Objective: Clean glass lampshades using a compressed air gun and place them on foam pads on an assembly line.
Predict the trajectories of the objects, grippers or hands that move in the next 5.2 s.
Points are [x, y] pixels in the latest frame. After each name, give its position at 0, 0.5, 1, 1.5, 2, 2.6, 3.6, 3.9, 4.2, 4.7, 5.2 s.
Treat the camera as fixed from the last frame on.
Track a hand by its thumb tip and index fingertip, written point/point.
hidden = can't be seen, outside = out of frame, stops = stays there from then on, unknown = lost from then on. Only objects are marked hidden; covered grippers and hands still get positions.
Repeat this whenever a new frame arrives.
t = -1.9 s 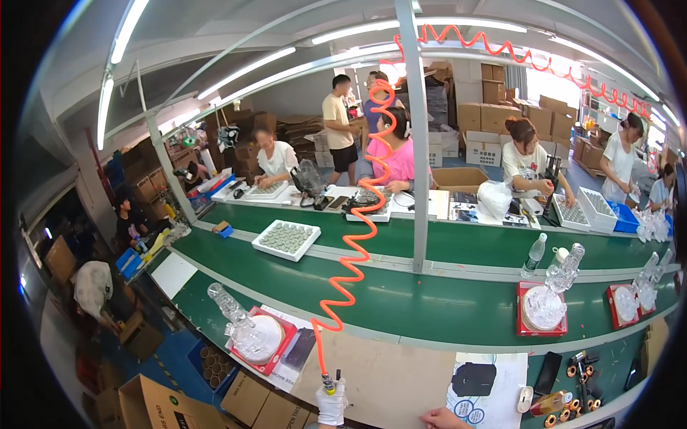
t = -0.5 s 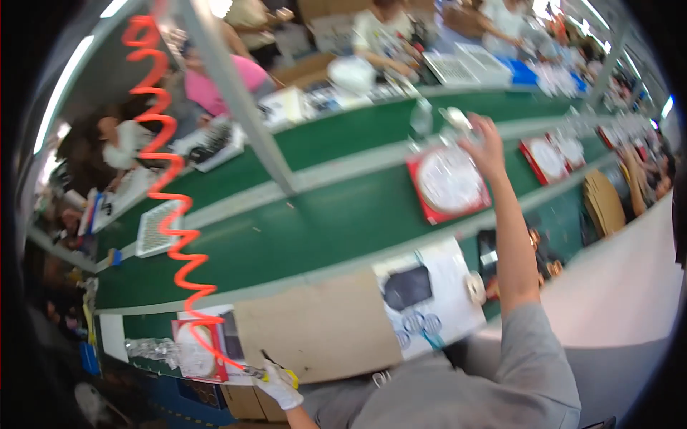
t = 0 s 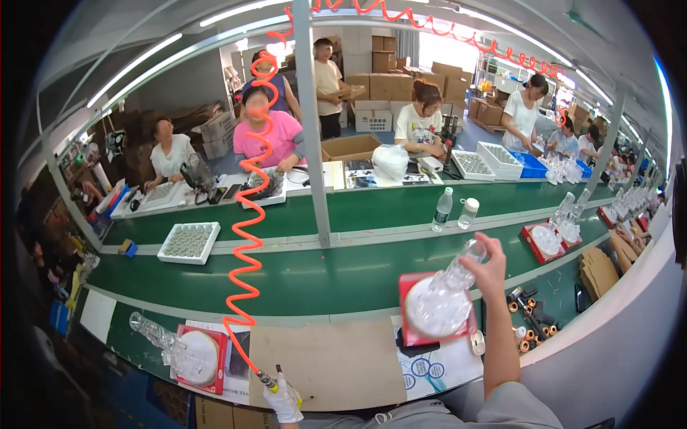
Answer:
glass lampshade on red square base: [442, 298] [377, 350] [380, 357] stops
right hand: [461, 262]/[475, 235] [389, 346]/[400, 304] [419, 377]/[432, 377] [428, 383]/[436, 383] [430, 384]/[434, 383] [433, 381]/[434, 382] [427, 379]/[429, 379] stops

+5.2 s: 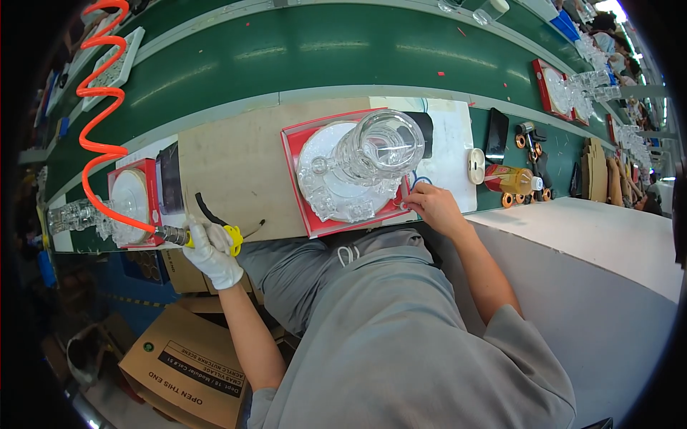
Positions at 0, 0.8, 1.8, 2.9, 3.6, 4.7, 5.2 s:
yellow air gun with coiled orange hose: [211, 237] [212, 237] [200, 238] [220, 203] [222, 212] [216, 230] [216, 225]
left hand: [192, 218]/[203, 227] [191, 217]/[204, 227] [186, 219]/[195, 226] [227, 192]/[233, 195] [228, 200]/[230, 206] [211, 205]/[211, 214] [215, 207]/[222, 217]
right hand: [412, 206]/[410, 202] [409, 211]/[409, 207] [409, 205]/[405, 198] [400, 186]/[411, 180] [410, 205]/[411, 202] [403, 201]/[402, 199] [406, 201]/[403, 199]

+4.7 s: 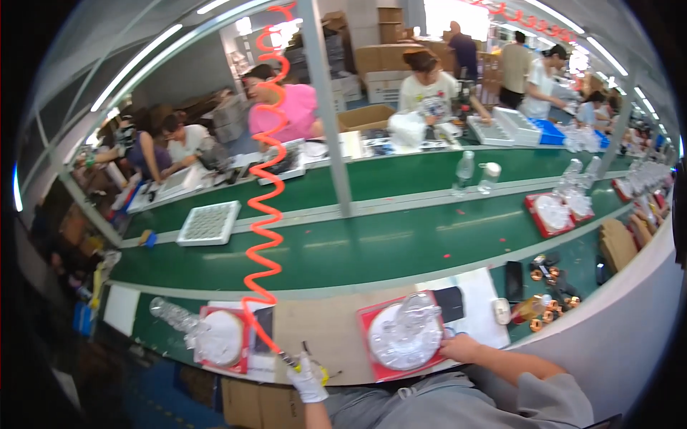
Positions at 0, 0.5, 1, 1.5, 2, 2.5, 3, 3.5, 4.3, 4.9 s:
left hand: [304, 352]/[302, 358] [307, 353]/[311, 361] [310, 355]/[312, 360] [302, 357]/[307, 363] [296, 359]/[302, 365] stops
right hand: [448, 354]/[447, 353] [450, 354]/[448, 353] [450, 356]/[449, 352] [450, 357]/[450, 354] [453, 340]/[455, 336] [476, 372]/[478, 370] [450, 355]/[458, 358] [456, 350]/[460, 352] [449, 349]/[452, 349] [449, 350]/[450, 353]

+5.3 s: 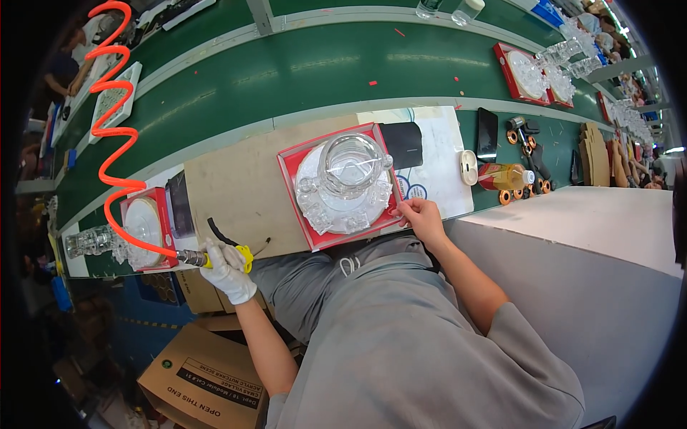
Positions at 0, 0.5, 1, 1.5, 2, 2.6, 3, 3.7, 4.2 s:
yellow air gun with coiled orange hose: [223, 257] [223, 257] [226, 256] [225, 255] [224, 255] [224, 256] [226, 253] [226, 252] [227, 237]
left hand: [207, 240]/[218, 246] [205, 241]/[217, 249] [211, 237]/[222, 244] [209, 238]/[220, 244] [208, 236]/[218, 243] [208, 239]/[218, 247] [211, 236]/[222, 245] [216, 230]/[220, 239] [227, 218]/[230, 228]
right hand: [402, 204]/[400, 210] [437, 237]/[436, 230] [392, 173]/[386, 166] [402, 166]/[401, 167] [406, 166]/[406, 172] [393, 165]/[397, 168] [427, 221]/[428, 220] [371, 149]/[370, 146] [376, 148]/[372, 141]

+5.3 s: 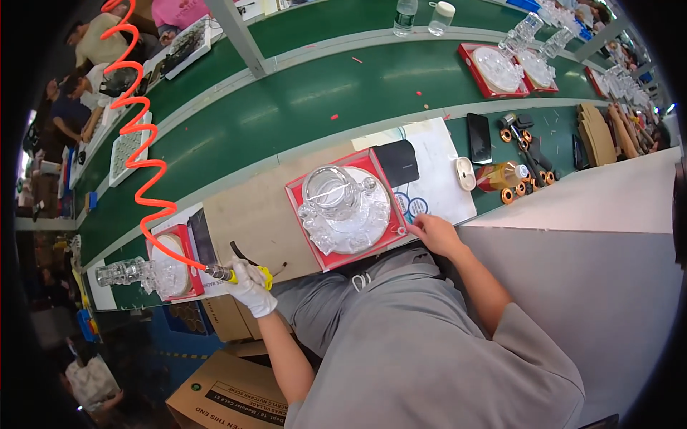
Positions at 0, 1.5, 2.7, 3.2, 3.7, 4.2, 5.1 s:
yellow air gun with coiled orange hose: [246, 275] [364, 295] [394, 177] [401, 190] [396, 187] [420, 195] [393, 244]
left hand: [234, 258]/[238, 263] [378, 300]/[369, 268] [379, 163]/[364, 166] [374, 165]/[341, 147] [359, 159]/[343, 154] [301, 244]/[297, 235] [311, 257]/[311, 253]
right hand: [411, 229]/[419, 229] [387, 336]/[337, 232] [360, 166]/[385, 141] [372, 168]/[382, 153] [365, 180]/[382, 147] [401, 174]/[399, 157] [377, 230]/[371, 202]

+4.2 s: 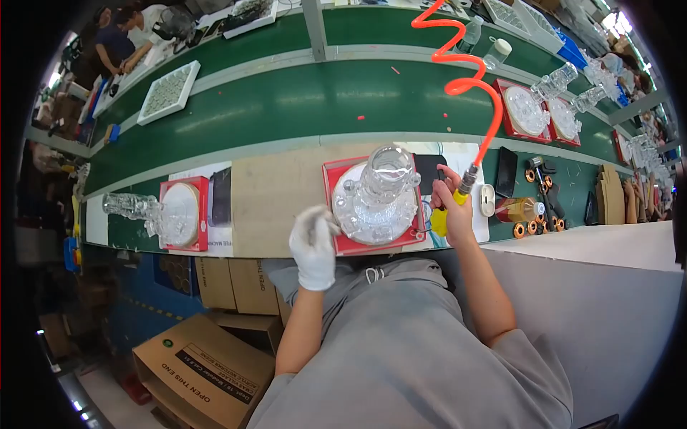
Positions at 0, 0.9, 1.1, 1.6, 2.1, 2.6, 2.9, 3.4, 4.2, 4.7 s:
yellow air gun with coiled orange hose: [449, 206] [417, 243] [410, 255] [359, 256] [328, 251] [343, 248] [390, 266] [410, 248] [440, 172] [441, 159]
glass lampshade on red square base: [377, 198] [377, 198] [377, 198] [377, 198] [377, 198] [377, 198] [377, 198] [377, 199] [374, 213] [372, 211]
left hand: [333, 222]/[332, 212] [327, 242]/[327, 239] [318, 251]/[322, 247] [327, 266]/[320, 254] [251, 271]/[260, 259] [255, 275]/[260, 266] [297, 259]/[296, 251] [343, 239]/[331, 237] [328, 247]/[320, 246] [327, 231]/[320, 236]
right hand: [437, 183]/[438, 167] [405, 227]/[405, 201] [400, 243]/[400, 208] [335, 271]/[338, 263] [322, 258]/[331, 254] [343, 264]/[340, 246] [370, 262]/[367, 242] [400, 234]/[410, 219] [434, 154]/[443, 148] [436, 139]/[440, 122]

